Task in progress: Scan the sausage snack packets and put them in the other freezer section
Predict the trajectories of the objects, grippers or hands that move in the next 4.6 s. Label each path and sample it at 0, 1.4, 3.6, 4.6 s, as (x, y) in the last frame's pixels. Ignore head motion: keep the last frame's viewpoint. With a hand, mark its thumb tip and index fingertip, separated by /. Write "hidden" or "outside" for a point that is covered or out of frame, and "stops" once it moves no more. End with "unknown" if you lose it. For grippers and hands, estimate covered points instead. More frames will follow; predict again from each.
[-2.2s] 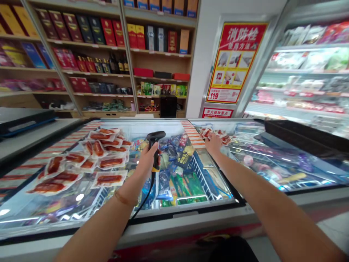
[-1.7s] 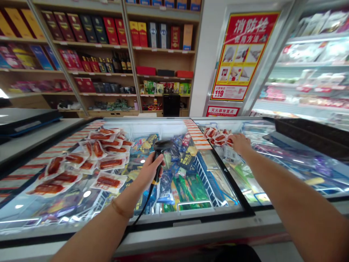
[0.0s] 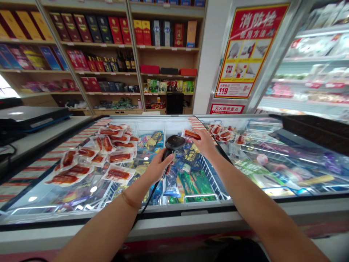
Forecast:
black handheld barcode scanner: (173, 145) (26, 142) (172, 146) (176, 145)
red sausage snack packet: (192, 135) (111, 131) (116, 142) (116, 142)
red sausage snack packet: (240, 139) (240, 139) hidden (193, 139)
left hand: (177, 154)/(171, 157) (40, 137)/(43, 149) (176, 148)/(171, 154) (181, 152)/(175, 155)
right hand: (191, 138)/(191, 131) (114, 135)/(112, 128) unknown

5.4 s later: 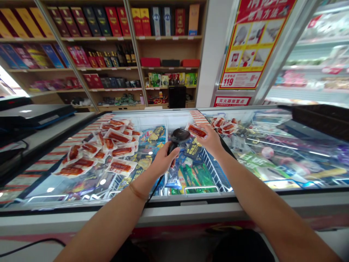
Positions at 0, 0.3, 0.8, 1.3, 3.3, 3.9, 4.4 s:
black handheld barcode scanner: (178, 140) (181, 140) (181, 140) (138, 127) (159, 134) (159, 134) (162, 135)
red sausage snack packet: (196, 131) (199, 130) (199, 130) (179, 136) hidden hidden hidden
red sausage snack packet: (228, 128) (228, 128) (228, 128) (228, 128) (226, 127) (200, 128) (182, 136)
left hand: (182, 148)/(177, 149) (183, 150)/(179, 150) (182, 151)/(179, 151) (144, 133)/(141, 139) (163, 137)/(161, 143) (163, 137)/(161, 142) (166, 139)/(163, 145)
right hand: (198, 136)/(196, 127) (200, 135)/(197, 126) (201, 134)/(198, 125) (182, 140)/(179, 133) (228, 129)/(225, 125) (201, 132)/(199, 128) (190, 138)/(192, 132)

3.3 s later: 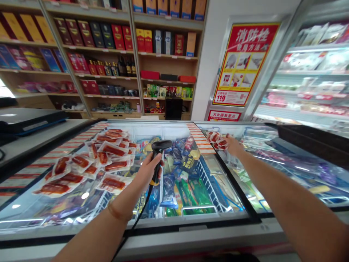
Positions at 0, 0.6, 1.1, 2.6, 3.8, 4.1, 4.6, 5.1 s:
black handheld barcode scanner: (159, 149) (159, 150) (162, 151) (169, 153) outside (54, 160) (161, 146) (165, 150)
red sausage snack packet: (222, 143) (199, 144) (182, 151) (186, 142) (66, 155) hidden hidden hidden
left hand: (163, 154)/(160, 159) (163, 153)/(160, 158) (166, 156)/(162, 161) (172, 162)/(167, 163) (2, 171)/(5, 180) (66, 159)/(67, 167) (167, 148)/(163, 154) (171, 154)/(167, 159)
right hand: (223, 144)/(221, 140) (198, 147)/(197, 143) (188, 152)/(189, 146) (191, 145)/(194, 144) (102, 148)/(108, 146) (124, 145)/(132, 145) (219, 147)/(217, 144) (209, 147)/(208, 146)

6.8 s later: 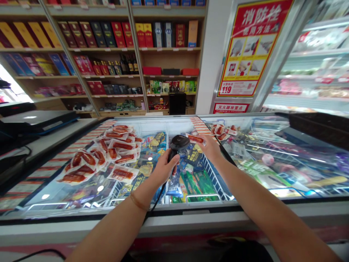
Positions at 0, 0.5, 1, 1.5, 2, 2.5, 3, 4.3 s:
black handheld barcode scanner: (178, 146) (120, 141) (16, 164) (121, 142) (169, 143) (167, 141) (168, 142) (177, 144)
red sausage snack packet: (195, 139) (174, 133) (110, 139) hidden hidden hidden hidden hidden
red sausage snack packet: hidden hidden hidden hidden hidden (210, 133) (190, 144) (194, 136)
left hand: (182, 155)/(176, 158) (127, 142)/(126, 149) (30, 161)/(33, 170) (126, 142)/(126, 150) (174, 146)/(170, 151) (172, 144)/(168, 150) (173, 145)/(168, 150) (180, 152)/(176, 155)
right hand: (198, 142)/(196, 136) (178, 137)/(176, 131) (107, 146)/(109, 137) (170, 137)/(169, 132) (225, 134)/(223, 133) (208, 132)/(207, 133) (194, 141)/(195, 135) (196, 139)/(195, 134)

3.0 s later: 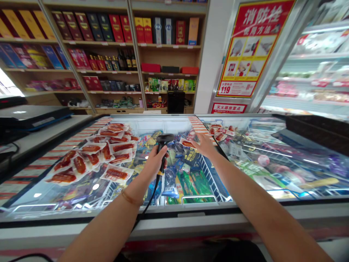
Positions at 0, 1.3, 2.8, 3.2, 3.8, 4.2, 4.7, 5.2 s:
black handheld barcode scanner: (164, 142) (174, 144) (106, 145) (169, 140) (168, 142) (171, 146) (176, 147) (179, 146)
red sausage snack packet: (188, 144) (192, 136) hidden hidden hidden hidden hidden hidden
red sausage snack packet: hidden hidden hidden (222, 138) (204, 138) (197, 145) (197, 136) (196, 136)
left hand: (170, 145)/(165, 150) (177, 153)/(173, 155) (114, 145)/(115, 152) (174, 144)/(170, 149) (174, 147)/(169, 152) (176, 151)/(171, 155) (180, 154)/(174, 159) (181, 155)/(176, 159)
right hand: (192, 141)/(193, 134) (193, 139)/(193, 134) (161, 138)/(159, 134) (222, 138)/(219, 137) (203, 138)/(202, 139) (198, 146)/(199, 141) (200, 140)/(201, 134) (199, 140)/(199, 132)

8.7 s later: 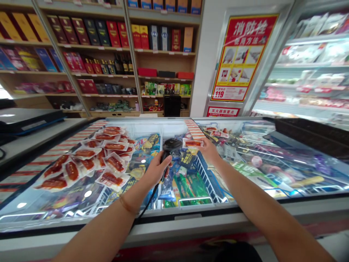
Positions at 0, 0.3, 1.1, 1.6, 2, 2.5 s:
black handheld barcode scanner: (171, 148) (175, 149) (170, 147) (79, 144) (42, 152) (148, 139)
red sausage snack packet: (193, 143) (194, 140) (194, 140) (134, 132) (103, 142) hidden
left hand: (174, 155)/(169, 159) (176, 157)/(173, 161) (174, 154)/(169, 158) (88, 144)/(90, 151) (55, 150)/(59, 161) (154, 141)/(152, 148)
right hand: (197, 147)/(197, 142) (198, 144)/(199, 140) (197, 145)/(198, 142) (136, 136)/(141, 132) (108, 144)/(110, 138) (185, 136)/(184, 132)

